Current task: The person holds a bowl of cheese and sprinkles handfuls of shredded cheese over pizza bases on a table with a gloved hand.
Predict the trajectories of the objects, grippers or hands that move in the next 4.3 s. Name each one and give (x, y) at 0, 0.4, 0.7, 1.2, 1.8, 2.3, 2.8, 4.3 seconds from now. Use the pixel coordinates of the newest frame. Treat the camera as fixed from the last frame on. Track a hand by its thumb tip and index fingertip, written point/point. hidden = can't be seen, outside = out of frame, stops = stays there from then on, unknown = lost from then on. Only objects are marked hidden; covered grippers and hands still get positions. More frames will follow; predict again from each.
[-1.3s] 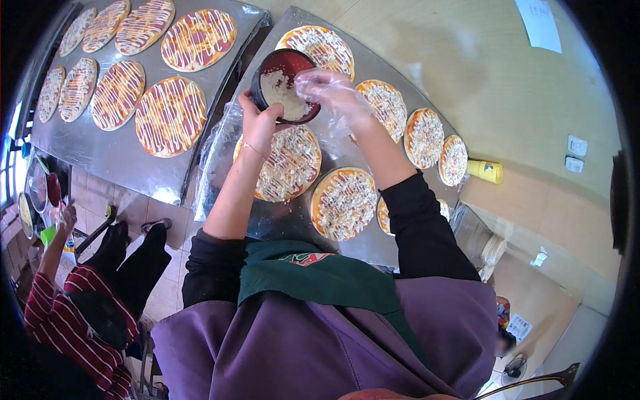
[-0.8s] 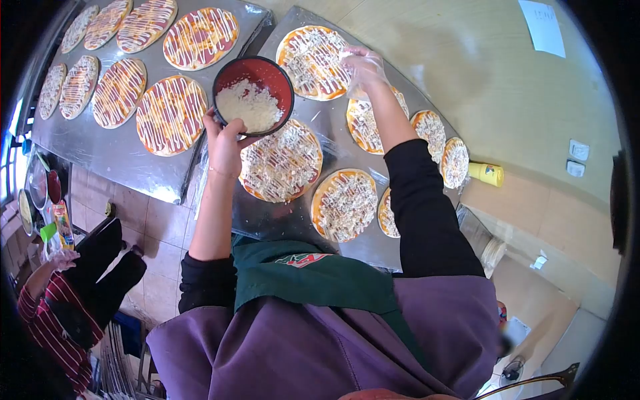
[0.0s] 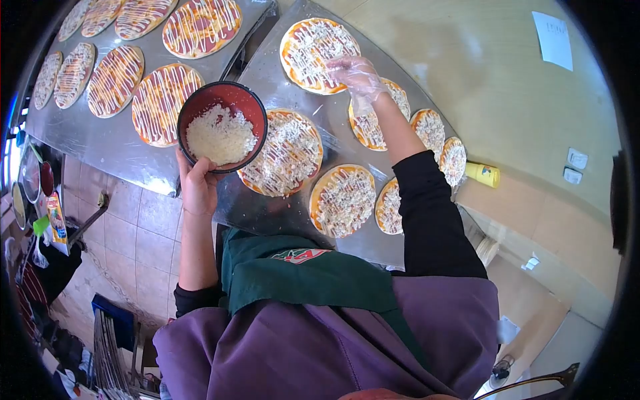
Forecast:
red and black bowl of shredded cheese: (222, 127) (226, 132) (229, 131) (246, 122) (303, 80) (303, 74) (263, 77) (211, 122)
left hand: (209, 159)/(193, 134) (212, 165)/(199, 139) (216, 164)/(202, 137) (230, 155)/(215, 126) (295, 101)/(274, 78) (295, 93)/(275, 74) (250, 104)/(233, 87) (200, 159)/(187, 132)
right hand: (332, 74)/(328, 67) (337, 81)/(329, 73) (346, 80)/(337, 72) (353, 72)/(345, 65) (300, 97)/(297, 75) (305, 85)/(302, 74) (355, 66)/(354, 60) (316, 27)/(311, 23)

